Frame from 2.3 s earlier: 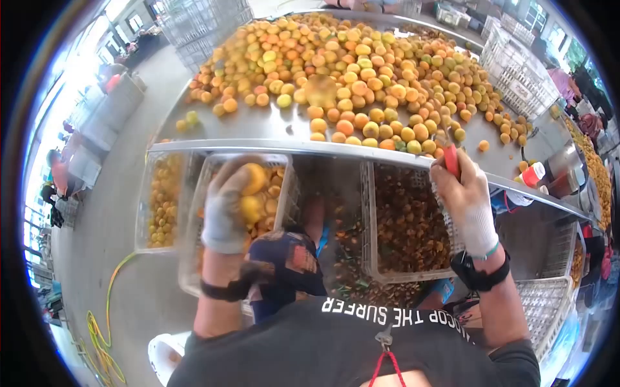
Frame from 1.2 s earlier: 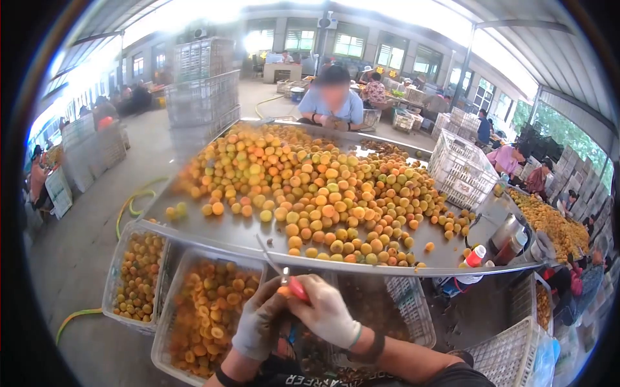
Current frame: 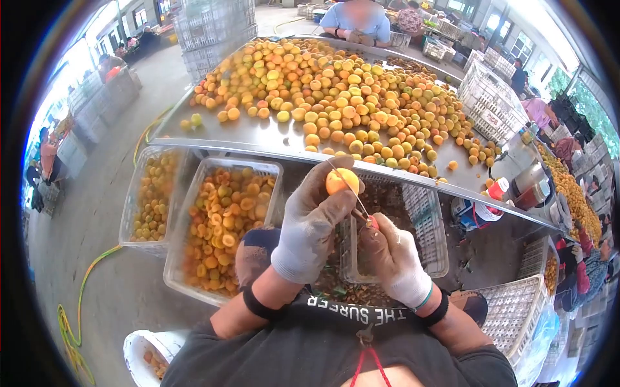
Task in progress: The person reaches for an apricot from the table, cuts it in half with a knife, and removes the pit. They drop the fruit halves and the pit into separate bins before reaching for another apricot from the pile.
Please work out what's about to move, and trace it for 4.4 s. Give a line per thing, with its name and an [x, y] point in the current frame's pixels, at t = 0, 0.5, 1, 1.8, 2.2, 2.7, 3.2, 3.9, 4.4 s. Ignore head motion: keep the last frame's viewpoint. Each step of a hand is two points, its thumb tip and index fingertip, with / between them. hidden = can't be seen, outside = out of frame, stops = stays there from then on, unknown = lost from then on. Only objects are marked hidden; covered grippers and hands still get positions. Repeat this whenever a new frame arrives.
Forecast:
red-handled curved knife: [367, 217] [378, 220] [373, 213] [369, 210] [384, 194] [439, 202] [416, 197] [387, 206] [373, 188]
orange apricot: [342, 184] [364, 186] [364, 180] [357, 180] [380, 206] [386, 215] [383, 227] [364, 234] [308, 202]
left hand: [350, 194]/[348, 161] [373, 190]/[363, 158] [344, 171]/[373, 177] [349, 173]/[360, 170] [383, 203]/[387, 193] [354, 201]/[370, 200] [381, 217]/[389, 216] [359, 198]/[380, 201] [314, 193]/[321, 182]
right hand: [363, 229]/[367, 234] [373, 233]/[370, 233] [367, 226]/[373, 228] [366, 223]/[375, 223] [376, 224]/[387, 196] [410, 224]/[405, 203] [393, 217]/[392, 210] [381, 231]/[388, 210] [374, 208]/[379, 189]

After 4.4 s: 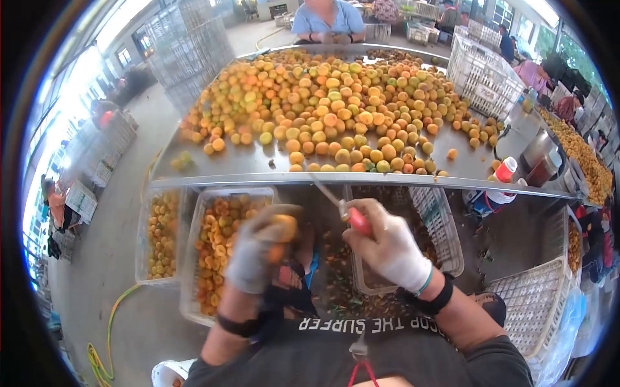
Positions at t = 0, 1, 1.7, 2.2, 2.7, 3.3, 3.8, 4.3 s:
red-handled curved knife: [346, 210] [420, 162] [403, 127] [365, 120] [382, 148] [409, 195] [364, 289] [371, 284]
orange apricot: hidden hidden hidden hidden [380, 159] [373, 204] [327, 258] [327, 249]
left hand: [284, 226]/[292, 211] [266, 164]/[261, 170] [264, 165]/[260, 170] [264, 164]/[260, 171] [259, 159]/[253, 149] [377, 220]/[376, 189] [332, 288]/[342, 235] [337, 277]/[337, 229]
right hand: [350, 233]/[353, 209] [426, 165]/[428, 162] [409, 132]/[409, 125] [373, 127]/[375, 118] [376, 163]/[385, 154] [409, 214]/[406, 218] [367, 305]/[367, 306] [372, 310]/[378, 293]

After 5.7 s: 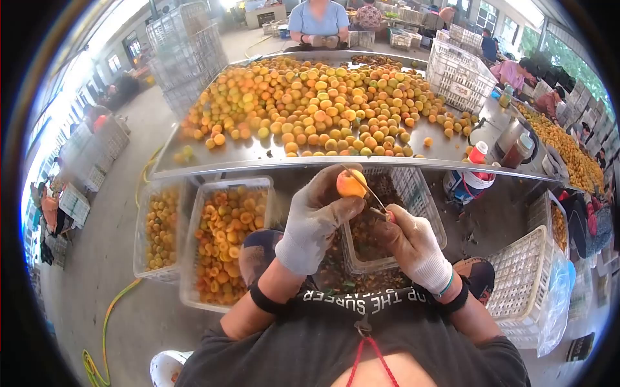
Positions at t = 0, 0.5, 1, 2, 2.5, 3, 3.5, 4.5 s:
red-handled curved knife: [385, 211] [378, 209] [372, 202] [395, 180] [383, 179] [353, 194] [377, 187] [480, 170]
orange apricot: [352, 184] [355, 177] [353, 171] hidden hidden [358, 201] [363, 207] [374, 219]
left hand: [359, 203]/[358, 171] [353, 180]/[373, 168] [346, 170]/[366, 171] [386, 206]/[382, 183] [381, 199]/[382, 184] [349, 186]/[365, 188] [373, 200]/[375, 187] [382, 198]/[391, 191]
right hand: [380, 222]/[385, 231] [369, 221]/[375, 218] [372, 215]/[376, 213] [382, 188]/[374, 188] [373, 185]/[372, 188] [351, 216]/[371, 198] [375, 207]/[380, 199] [463, 149]/[450, 193]

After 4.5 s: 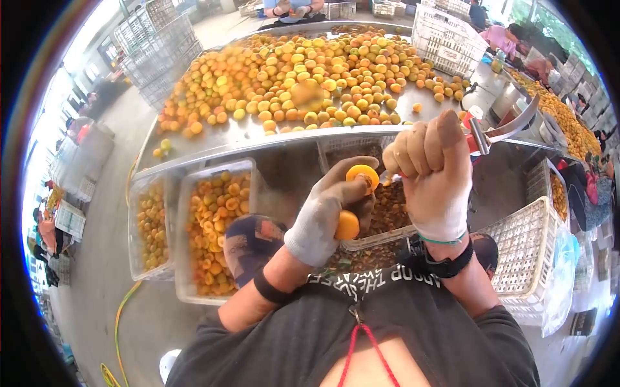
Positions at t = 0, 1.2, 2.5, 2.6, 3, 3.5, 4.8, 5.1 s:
red-handled curved knife: [480, 136] [455, 126] [401, 152] [381, 149] [382, 162] [388, 172] [380, 169] [385, 174]
orange apricot: [355, 199] [357, 174] hidden hidden hidden hidden hidden hidden
yellow-orange apricot: hidden hidden [319, 108] [337, 119] [352, 137] [356, 140] [369, 137] [371, 138]
left hand: [362, 175]/[374, 165] [360, 176]/[350, 174] [319, 120]/[323, 103] [337, 128]/[339, 109] [361, 151]/[359, 122] [359, 158]/[357, 126] [362, 134]/[370, 129] [370, 135]/[378, 137]
right hand: [457, 111]/[444, 166] [434, 124]/[439, 153] [397, 164]/[397, 162] [378, 164]/[382, 162] [377, 173]/[378, 183] [381, 183]/[389, 187] [381, 183]/[383, 181] [381, 190]/[384, 183]

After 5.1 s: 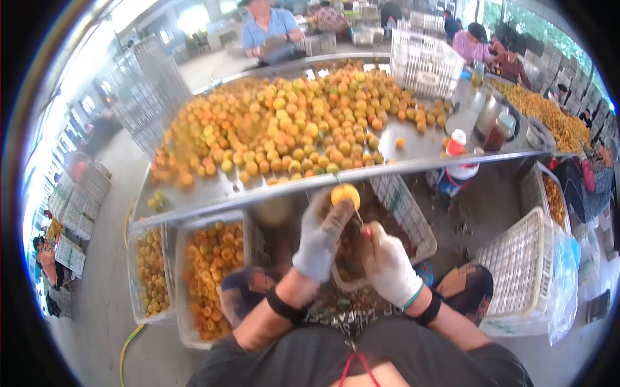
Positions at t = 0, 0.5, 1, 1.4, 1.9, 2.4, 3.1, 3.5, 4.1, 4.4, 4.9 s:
red-handled curved knife: [364, 227] [365, 220] [381, 189] [352, 203] [439, 174] [469, 186] [443, 173] [431, 186] [430, 192] [433, 187] [440, 197]
yellow-orange apricot: [345, 197] [354, 202] [365, 209] [358, 217] [350, 229] [368, 241] [361, 236] [360, 226] [381, 242] [382, 236] [204, 230]
left hand: [342, 196]/[353, 194] [340, 193]/[357, 196] [367, 212]/[376, 196] [345, 216]/[362, 206] [344, 209]/[371, 206] [377, 235]/[389, 215] [368, 223]/[380, 215] [366, 227]/[370, 217] [392, 258]/[385, 235] [381, 233]/[376, 221] [212, 233]/[208, 226]
right hand: [362, 244]/[364, 236] [364, 233]/[366, 232] [376, 201]/[378, 207] [353, 211]/[362, 214] [416, 181]/[401, 200] [449, 167]/[426, 210] [423, 158]/[417, 189] [409, 170]/[408, 208] [410, 181]/[419, 208] [419, 177]/[423, 209] [422, 200]/[430, 209]

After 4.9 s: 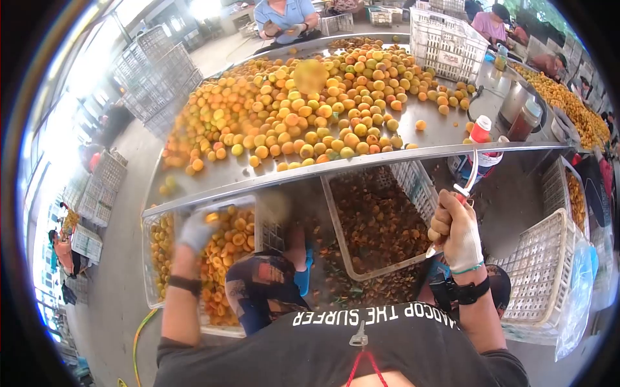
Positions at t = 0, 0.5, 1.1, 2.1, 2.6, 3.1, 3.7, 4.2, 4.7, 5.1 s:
red-handled curved knife: [462, 192] [451, 202] [464, 196] [394, 236] [391, 221] [396, 218] [391, 214] [427, 186] [407, 182] [378, 206]
pale yellow apricot: hidden hidden [378, 147] [365, 205] [374, 193] [385, 201] [387, 198] [405, 211] [387, 205] [372, 199]
left hand: [220, 221]/[216, 213] [359, 148]/[361, 134] [384, 151]/[376, 137] [373, 217]/[370, 186] [353, 176]/[378, 174] [373, 193]/[391, 196] [371, 184]/[389, 194] [407, 219]/[407, 193] [396, 199]/[411, 189] [359, 194]/[381, 191]
right hand: [443, 194]/[451, 205] [437, 205]/[441, 213] [458, 199]/[453, 207] [384, 248]/[388, 244] [394, 234]/[394, 227] [397, 233]/[395, 227] [394, 228]/[397, 223] [414, 197]/[415, 206] [407, 186]/[413, 202] [376, 223]/[394, 210]

